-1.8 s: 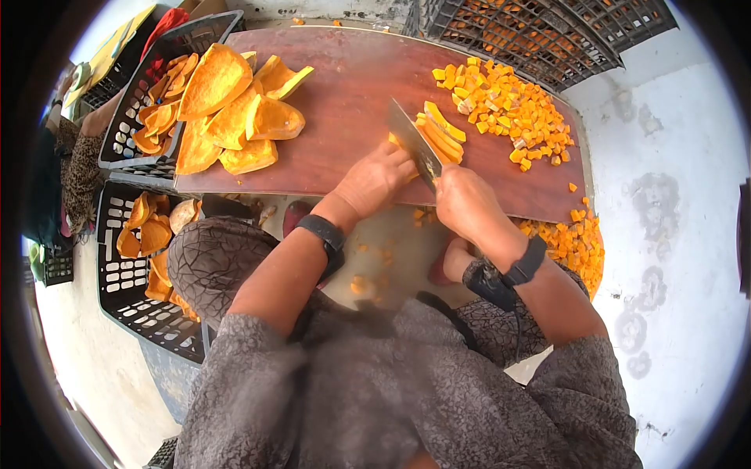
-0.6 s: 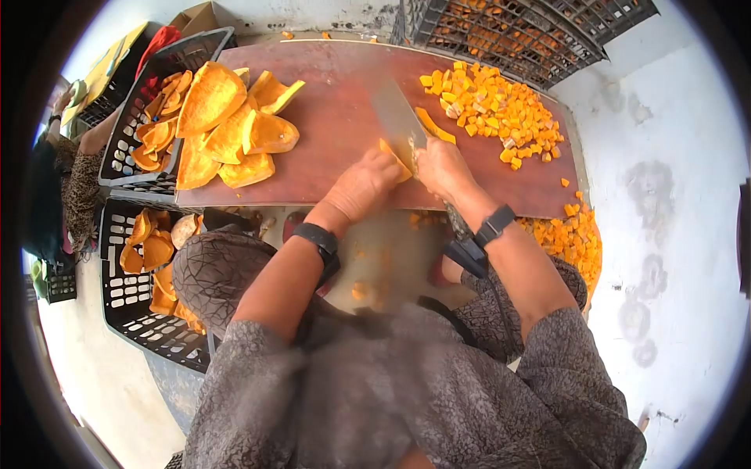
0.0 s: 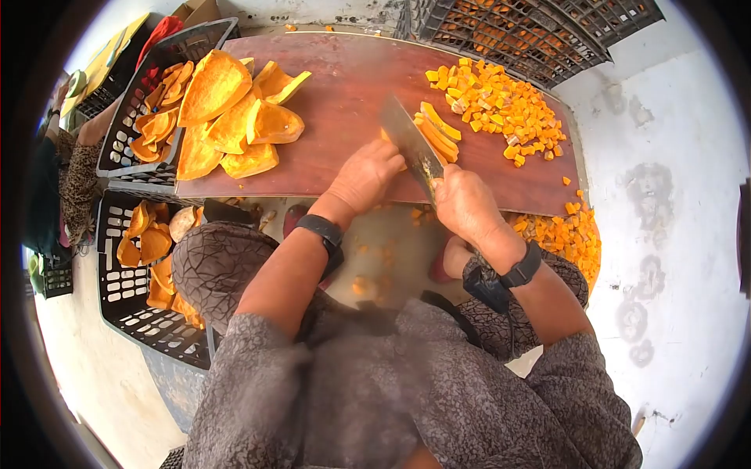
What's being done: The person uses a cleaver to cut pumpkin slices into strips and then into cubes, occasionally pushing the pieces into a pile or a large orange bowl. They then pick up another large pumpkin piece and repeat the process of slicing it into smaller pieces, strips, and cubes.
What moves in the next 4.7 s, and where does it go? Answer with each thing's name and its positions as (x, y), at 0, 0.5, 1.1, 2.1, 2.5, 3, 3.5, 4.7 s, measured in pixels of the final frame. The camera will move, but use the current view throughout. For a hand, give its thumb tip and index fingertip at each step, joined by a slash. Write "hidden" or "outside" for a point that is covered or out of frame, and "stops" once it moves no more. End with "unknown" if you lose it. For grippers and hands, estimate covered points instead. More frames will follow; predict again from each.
steel cleaver: (413, 145) (411, 144) (400, 136) (445, 120) (497, 171) (489, 170) (486, 171) (487, 176)
bunch of pumpkin strips: (437, 138) (437, 138) (437, 138) (413, 143) (432, 145) stops
left hand: (389, 171)/(405, 162) (389, 168)/(398, 162) (391, 169)/(399, 162) (394, 173)/(407, 156) (402, 177)/(414, 154) (390, 194)/(396, 178) (392, 197)/(397, 180) (383, 217)/(389, 201)
right hand: (437, 181)/(447, 183) (432, 183)/(433, 182) (423, 173)/(421, 171) (457, 149)/(456, 163) (503, 187)/(502, 193) (494, 191)/(484, 194) (490, 197)/(487, 208) (569, 289)/(566, 291)

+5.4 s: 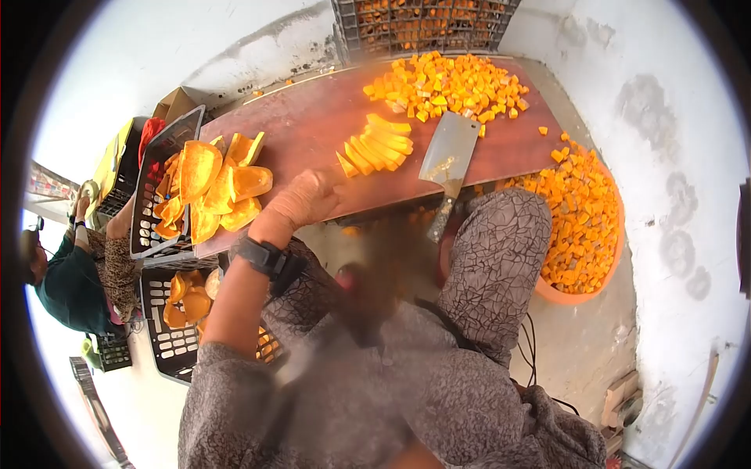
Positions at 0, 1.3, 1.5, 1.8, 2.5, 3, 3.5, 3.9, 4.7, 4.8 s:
steel cleaver: (448, 158) (448, 158) (448, 158) (448, 158) (448, 158) (453, 157) (465, 152) (474, 137) (456, 144) (455, 143)
bunch of pumpkin strips: (374, 150) (374, 150) (374, 150) (374, 150) (374, 150) (386, 152) (378, 154) (332, 155) (322, 146) (322, 146)
left hand: (336, 198)/(340, 184) (330, 96)/(336, 86) (337, 104)/(346, 92) (345, 115)/(360, 101) (372, 148)/(387, 135) (384, 170)/(412, 144) (386, 168)/(404, 148) (345, 158)/(359, 135) (384, 140)/(392, 124) (385, 147)/(394, 127)
right hand: (493, 355)/(499, 337) (494, 314)/(497, 304) (501, 309)/(503, 299) (511, 266)/(507, 254) (444, 186)/(444, 207) (455, 178)/(447, 194) (471, 177)/(464, 183) (490, 161)/(490, 170) (475, 162)/(483, 163) (474, 164)/(483, 165)

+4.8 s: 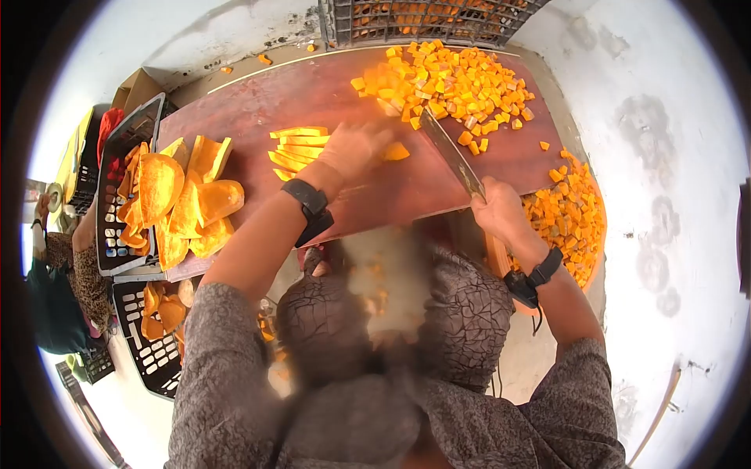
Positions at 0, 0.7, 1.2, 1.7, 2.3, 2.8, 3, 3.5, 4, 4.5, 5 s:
steel cleaver: (453, 157) (444, 115) (417, 143) (391, 127) (403, 125) (407, 118) (419, 114) (395, 125) (419, 137) (415, 114) (401, 121)
curved pumpkin strip: (385, 149) (381, 156) (387, 158) (385, 158) (398, 156) (400, 152) (403, 152) (399, 157) (402, 155) (400, 157) (396, 159)
left hand: (376, 162)/(389, 139) (375, 174)/(383, 147) (375, 175)/(384, 162) (373, 175)/(381, 165) (383, 172)/(390, 164) (391, 165)/(394, 162) (388, 169)/(394, 162) (388, 166)/(395, 157) (392, 164)/(392, 158) stops
right hand: (477, 194)/(486, 193) (478, 158)/(483, 157) (448, 177)/(459, 176) (418, 159)/(428, 158) (425, 156)/(435, 154) (427, 147)/(438, 147) (447, 151)/(457, 149) (433, 163)/(433, 161) (448, 170)/(457, 169) (433, 147)/(444, 146) (417, 157)/(427, 156)

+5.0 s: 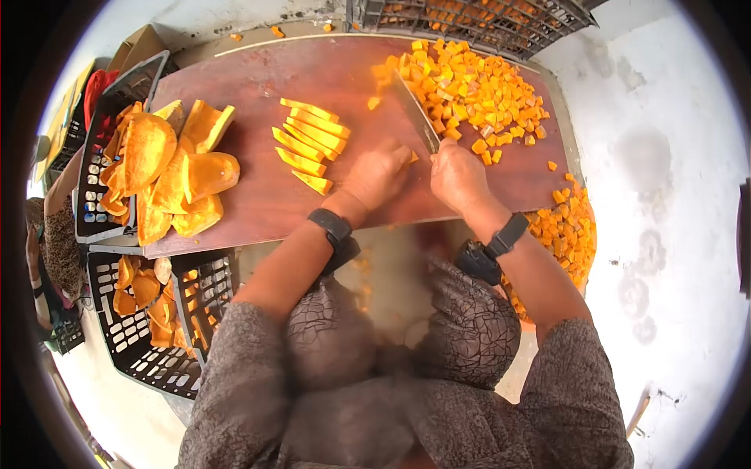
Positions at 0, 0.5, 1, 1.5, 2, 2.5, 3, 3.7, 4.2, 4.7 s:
steel cleaver: (418, 117) (411, 141) (411, 121) (437, 144) (434, 150) (428, 122) (420, 128) (404, 115) (415, 155) (447, 134)
pumpkin strip: (299, 162) (299, 162) (315, 169) (332, 176) (401, 161) (411, 158) (411, 158) (408, 160) hidden hidden
short tapered pumpkin strip: (312, 182) (312, 182) (312, 182) (312, 182) (312, 182) (312, 182) (312, 182) (312, 182) (297, 172) (364, 173)
left hand: (402, 166)/(407, 161) (400, 165)/(405, 157) (350, 158)/(366, 144) (333, 184)/(340, 172) (400, 166)/(401, 161) (394, 167)/(402, 159) (397, 172)/(404, 160) (400, 170)/(400, 168) (297, 178)/(297, 168) (352, 183)/(357, 167)
right hand: (433, 159)/(444, 159) (436, 185)/(448, 183) (440, 165)/(455, 166) (459, 182)/(473, 183) (461, 192)/(473, 190) (447, 163)/(458, 165) (438, 171)/(448, 171) (423, 159)/(434, 159) (442, 190)/(454, 186) (467, 173)/(479, 174)

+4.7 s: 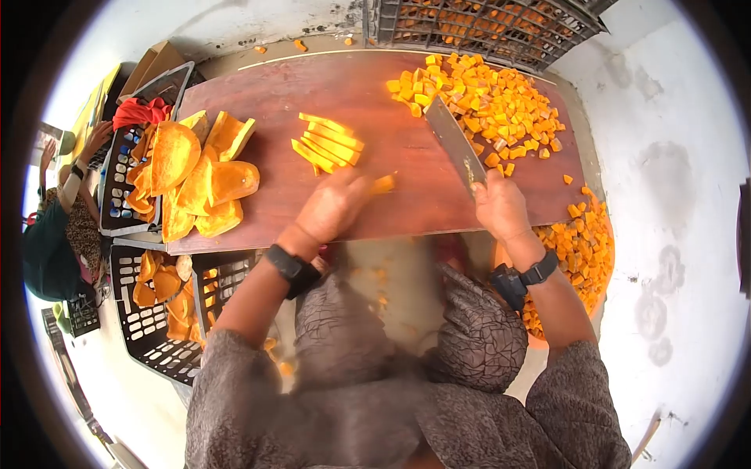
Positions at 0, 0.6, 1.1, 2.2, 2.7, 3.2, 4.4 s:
steel cleaver: (456, 148) (448, 160) (445, 145) (423, 117) (447, 152) (451, 157) (432, 128)
short tapered pumpkin strip: (375, 185) (426, 174) (428, 172) (426, 175) hidden hidden hidden
pumpkin strip: (313, 157) (313, 157) (313, 157) (313, 157) (307, 157) (396, 185) (420, 173)
left hand: (364, 194)/(368, 179) (422, 188)/(420, 180) (415, 186)/(419, 179) (410, 189)/(430, 172) (303, 169)/(301, 150) (371, 190)/(384, 179) (410, 185)/(413, 180)
right hand: (476, 186)/(488, 187) (471, 201)/(481, 200) (467, 188)/(478, 189) (440, 156)/(452, 157) (464, 189)/(476, 189) (471, 193)/(485, 194) (449, 169)/(460, 168)

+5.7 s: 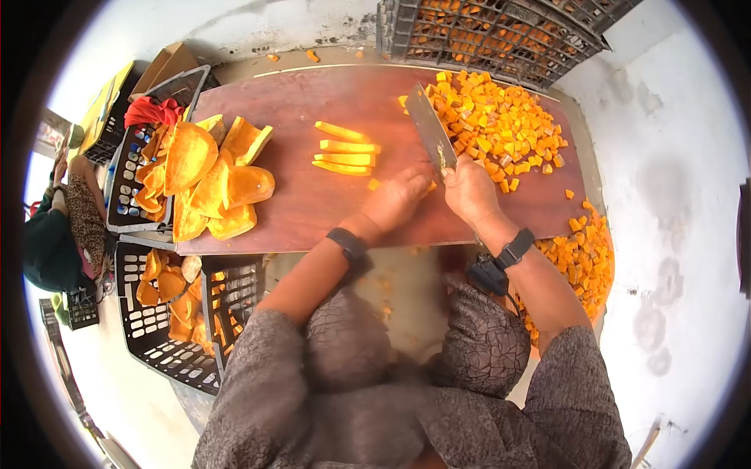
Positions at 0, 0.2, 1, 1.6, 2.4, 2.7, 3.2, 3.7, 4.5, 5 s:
steel cleaver: (432, 131) (434, 153) (426, 175) (446, 166) (451, 165) (448, 142) (445, 136) (436, 136) (437, 162) (436, 146)
thin pumpkin strip: (341, 168) (341, 168) (339, 170) (345, 176) (431, 181) (432, 183) (431, 184) (429, 185) (426, 186) hidden
left hand: (419, 194)/(428, 187) (420, 193)/(429, 187) (321, 181)/(315, 162) (332, 186)/(335, 171) (415, 196)/(426, 186) (416, 197)/(427, 187) (417, 198)/(432, 185) (416, 197)/(420, 192) (417, 193)/(421, 186) (395, 190)/(407, 174)
right hand: (447, 171)/(459, 171) (454, 195)/(467, 194) (452, 210)/(463, 208) (467, 200)/(475, 193) (470, 210)/(480, 207) (462, 179)/(472, 180) (459, 171)/(470, 171) (451, 172)/(458, 174) (456, 201)/(467, 201) (454, 183)/(464, 181)

